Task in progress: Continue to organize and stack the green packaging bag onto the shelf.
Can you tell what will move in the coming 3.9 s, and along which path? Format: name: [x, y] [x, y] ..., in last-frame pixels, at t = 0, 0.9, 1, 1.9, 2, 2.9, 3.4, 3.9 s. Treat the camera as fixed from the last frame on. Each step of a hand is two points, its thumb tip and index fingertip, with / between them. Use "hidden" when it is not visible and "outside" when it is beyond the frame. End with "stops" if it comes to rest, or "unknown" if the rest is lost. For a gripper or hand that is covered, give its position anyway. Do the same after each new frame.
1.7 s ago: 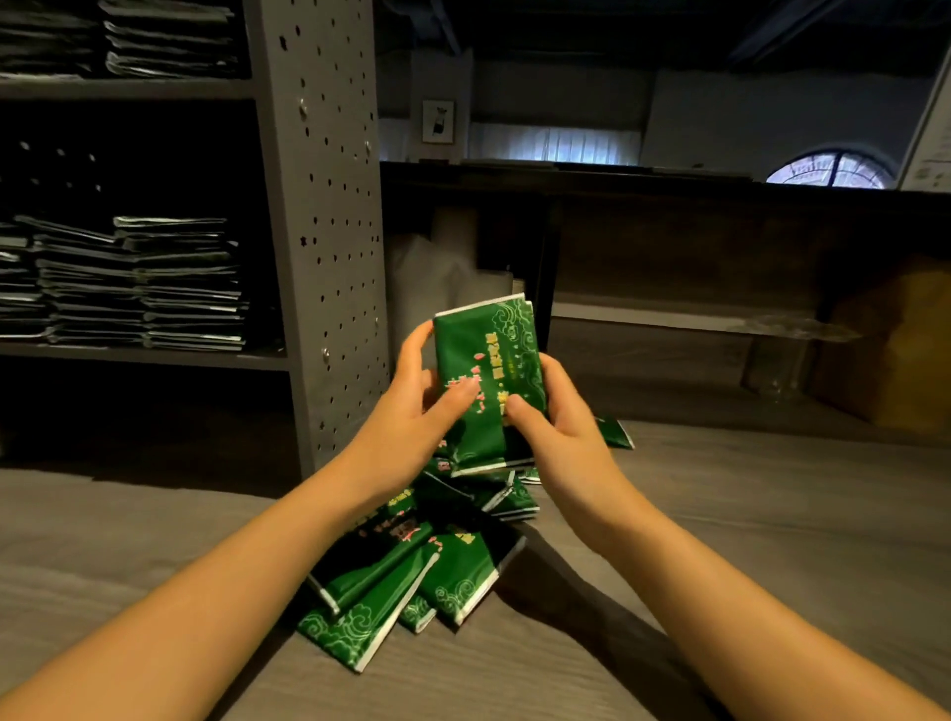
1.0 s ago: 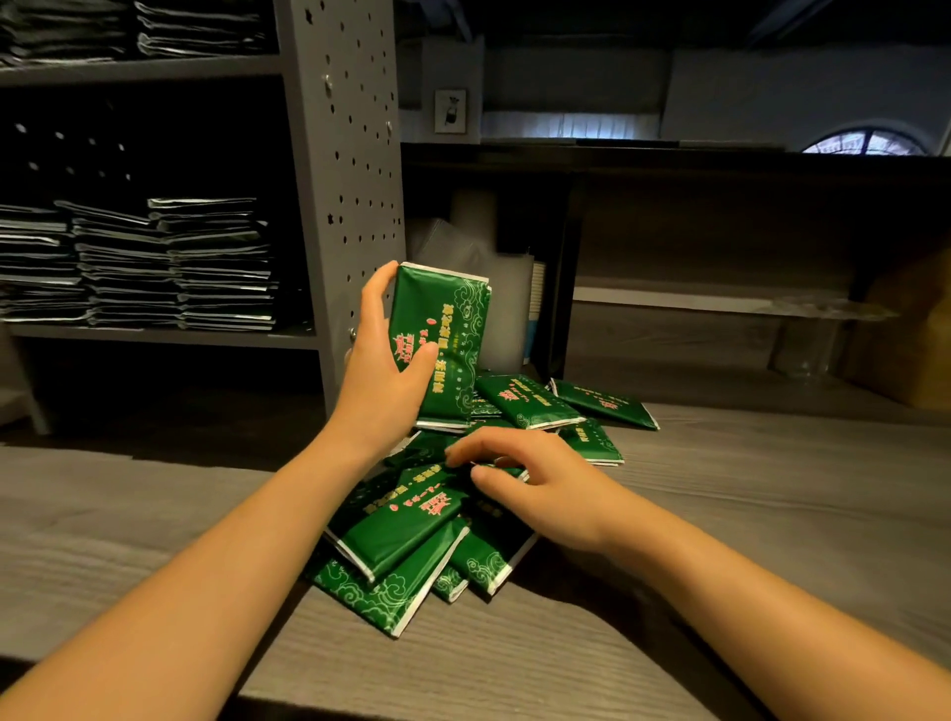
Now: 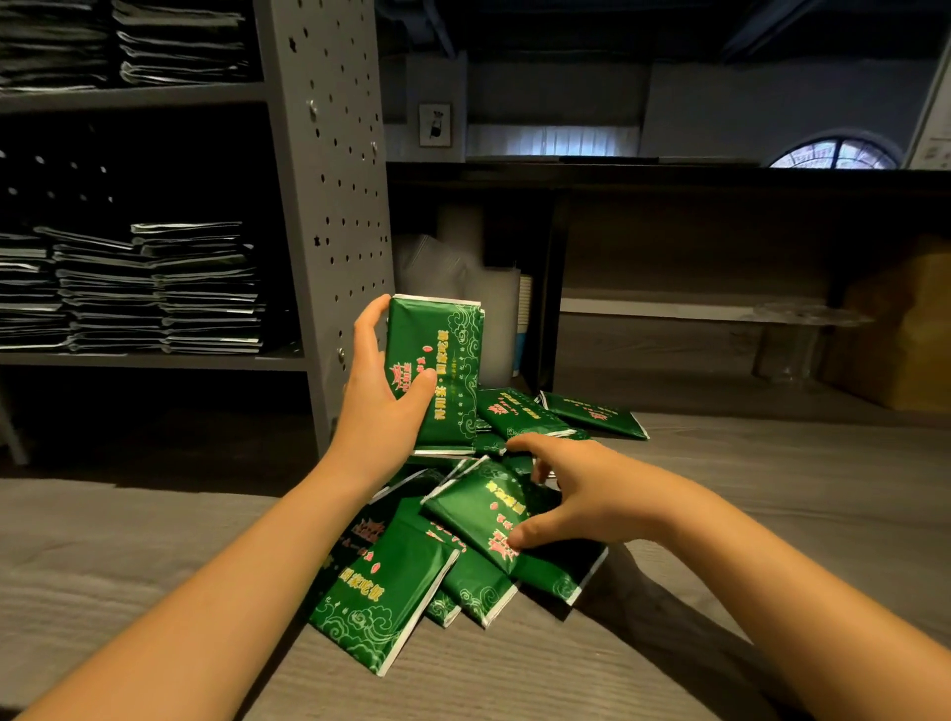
stack of green packaging bags: [434, 373] [495, 419] [497, 420] [429, 379] [426, 380] [485, 407] [432, 362] [434, 367]
green packaging bag: [496, 519] [505, 423] [500, 424] [429, 383] [427, 384] hidden hidden hidden
green packaging bag: [475, 580] [475, 580] [475, 580] [493, 532] [527, 499] [483, 405] [426, 372] [422, 380]
green packaging bag: [383, 592] [383, 592] [383, 592] [383, 592] [383, 592] [383, 592] [383, 592] [357, 601]
left hand: [427, 368]/[398, 294] [479, 380]/[472, 348] [495, 396]/[476, 346] [422, 358]/[399, 319] [419, 359]/[403, 327] [475, 374]/[461, 335] [425, 351]/[398, 275] [426, 358]/[399, 286]
right hand: [502, 536]/[493, 435] [512, 394]/[502, 369] [502, 395]/[503, 357] [504, 510]/[492, 429] [522, 484]/[505, 443] [482, 412]/[517, 344] [460, 469]/[469, 436] [378, 589]/[406, 531]

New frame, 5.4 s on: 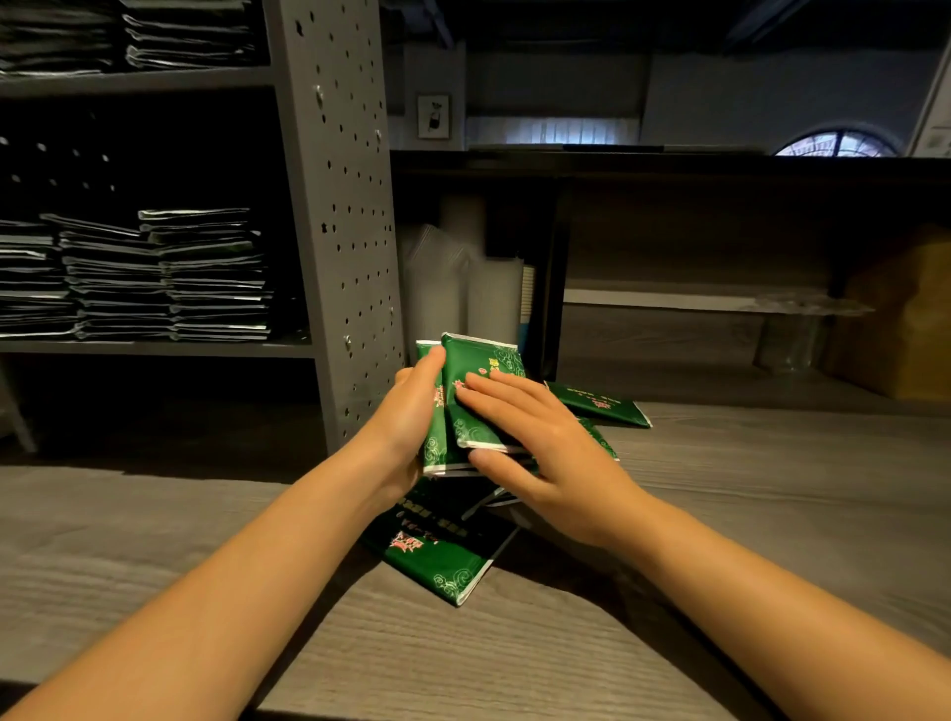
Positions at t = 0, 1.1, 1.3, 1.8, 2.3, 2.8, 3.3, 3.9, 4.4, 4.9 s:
stack of green packaging bags: [458, 412] [454, 380] [433, 372] [449, 382] [468, 406] [477, 406] [462, 396] [459, 403] stops
green packaging bag: [484, 391] [457, 380] [434, 370] [446, 378] [467, 403] hidden hidden hidden hidden hidden
green packaging bag: [522, 402] [522, 402] [522, 402] [519, 399] [558, 359] [478, 389] [459, 384] [461, 392] [465, 396] [461, 401]
green packaging bag: [600, 404] [600, 404] [600, 404] [600, 404] [600, 404] [600, 404] [600, 404] [588, 411] [646, 466] [639, 387]
left hand: [442, 350]/[466, 371] [448, 354]/[426, 305] [430, 345]/[406, 302] [443, 356]/[426, 308] [459, 371]/[446, 328] [447, 349]/[464, 337] [457, 365]/[425, 317] [457, 369]/[424, 322] [461, 376]/[433, 314] [452, 371]/[431, 326]
right hand: [472, 448]/[454, 382] [547, 409]/[545, 368] [531, 419]/[528, 384] [503, 416]/[527, 369] [568, 352]/[562, 323] [484, 380]/[493, 335] [607, 388]/[592, 363] [592, 423]/[592, 403] [579, 461]/[597, 419] [577, 360]/[578, 367]

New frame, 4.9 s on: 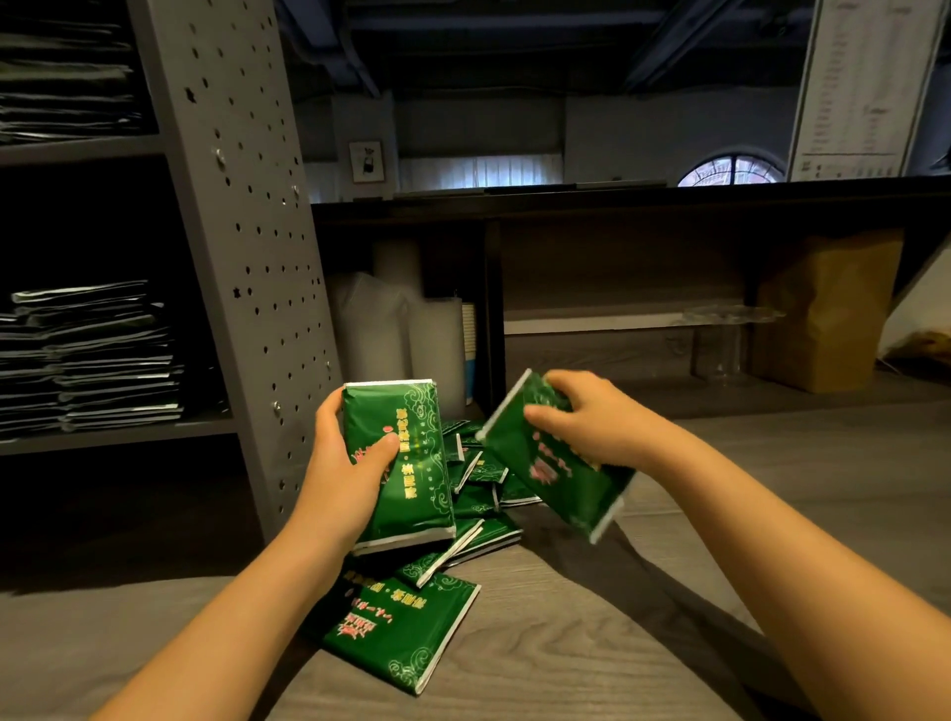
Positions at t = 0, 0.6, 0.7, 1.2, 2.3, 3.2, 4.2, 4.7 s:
stack of green packaging bags: [398, 464] [436, 466] [430, 462] [372, 430] [367, 413] [398, 445] [415, 459] [391, 455]
green packaging bag: [556, 455] [415, 471] [406, 475] [362, 445] hidden hidden hidden hidden
green packaging bag: hidden hidden hidden hidden [458, 478] [506, 396] [417, 461] [393, 461]
left hand: [393, 426]/[367, 381] [438, 425]/[401, 372] [432, 427]/[394, 371] [378, 408]/[325, 333] [375, 407]/[311, 324] [396, 411]/[370, 356] [409, 416]/[351, 363] [399, 419]/[332, 353]
right hand: [520, 399]/[522, 405] [453, 408]/[440, 385] [460, 403]/[446, 377] [457, 474]/[449, 429] [423, 458]/[424, 438] [521, 371]/[500, 376] [501, 398]/[486, 374] [496, 492]/[498, 442]

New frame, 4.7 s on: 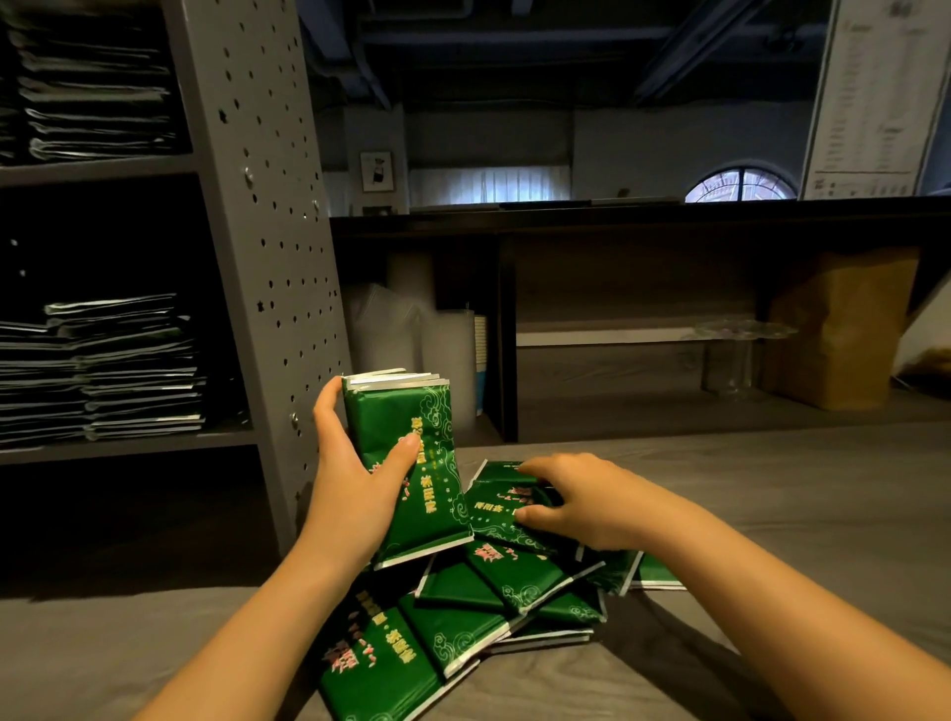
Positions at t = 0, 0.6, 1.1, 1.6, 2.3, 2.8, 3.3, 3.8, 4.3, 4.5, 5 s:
stack of green packaging bags: [407, 468] [392, 459] [416, 474] [431, 487] [403, 457] [412, 467] [422, 484] [425, 496] [420, 485] [415, 472] [448, 490]
green packaging bag: [517, 505] [511, 500] [503, 425] [437, 486] [406, 464] [417, 475] [423, 489] hidden hidden hidden hidden
green packaging bag: [528, 568] [528, 568] [528, 568] [523, 560] [519, 553] [534, 523] [519, 425] [440, 500] [431, 494] [421, 486] [455, 502]
green packaging bag: hidden [533, 481] [533, 481] [533, 481] [533, 481] [533, 481] [533, 481] [533, 481] [533, 481] [533, 481] [558, 502]
left hand: [416, 432]/[350, 366] [397, 424]/[335, 363] [410, 432]/[376, 400] [433, 424]/[380, 393] [410, 423]/[341, 359] [420, 436]/[355, 363] [423, 443]/[364, 381] [409, 427]/[354, 396] [434, 445]/[341, 380] [432, 448]/[346, 368] [456, 466]/[386, 381]
right hand: [510, 507]/[511, 456] [499, 506]/[505, 485] [523, 397]/[504, 373] [460, 446]/[457, 407] [489, 523]/[535, 519] [519, 527]/[519, 438] [531, 423]/[520, 371] [452, 496]/[437, 439] [543, 436]/[528, 413] [557, 463]/[546, 441] [540, 491]/[559, 460]

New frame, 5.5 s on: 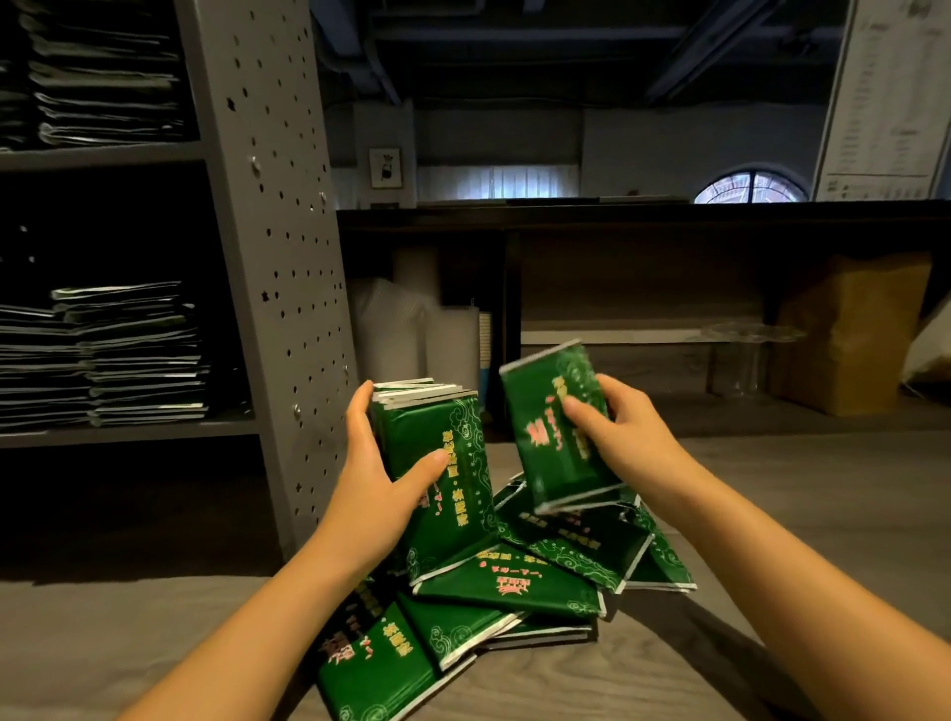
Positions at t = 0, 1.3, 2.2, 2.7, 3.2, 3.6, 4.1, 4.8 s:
stack of green packaging bags: [434, 480] [440, 479] [426, 481] [409, 490] [423, 490] stops
green packaging bag: [563, 427] [448, 492] [431, 485] hidden hidden hidden hidden hidden
green packaging bag: [575, 538] [573, 536] [533, 444] [445, 481] [441, 491] [432, 494] stops
green packaging bag: hidden hidden [570, 519] [570, 519] [570, 519] [558, 519] [548, 520] [511, 452]
left hand: [442, 448]/[378, 370] [447, 442]/[374, 365] [427, 434]/[362, 387] [408, 406]/[347, 390] [455, 440]/[353, 384] [440, 453]/[376, 386] [439, 447]/[378, 379] [434, 441]/[388, 381]
right hand: [558, 400]/[547, 392] [546, 538]/[553, 464] [530, 432]/[513, 416] [439, 472]/[432, 420] [433, 513]/[470, 393] [470, 479]/[460, 397] [543, 509]/[560, 472] [501, 430]/[488, 433]

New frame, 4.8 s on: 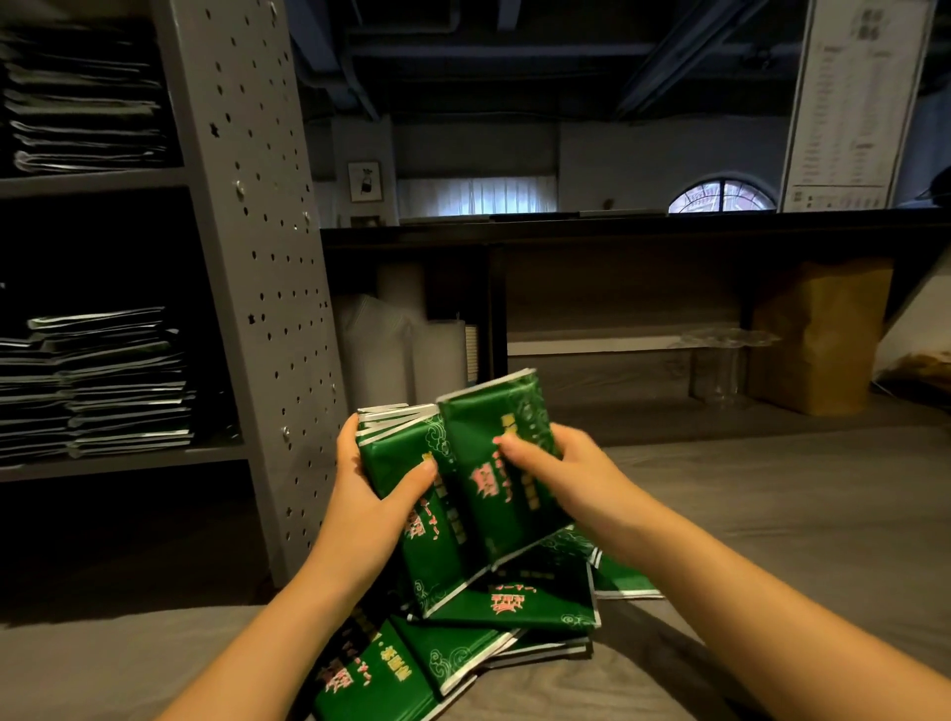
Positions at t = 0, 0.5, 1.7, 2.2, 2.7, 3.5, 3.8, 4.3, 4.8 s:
stack of green packaging bags: [422, 505] [428, 504] [815, 630] [842, 644] [787, 620] [587, 366] [300, 210] outside outside
green packaging bag: [505, 468] [435, 520] outside outside [869, 695] hidden hidden hidden hidden
left hand: [427, 458]/[378, 400] [467, 475]/[389, 387] [949, 615]/[712, 457] outside/[687, 467] outside/[778, 503] [687, 410]/[459, 196] [311, 207]/[178, 68] outside outside
right hand: [493, 445]/[480, 449] [432, 481]/[441, 407] [840, 684]/[807, 448] [856, 671]/[787, 457] [780, 612]/[741, 513] [601, 262]/[493, 285] [213, 20]/[232, 139] outside outside

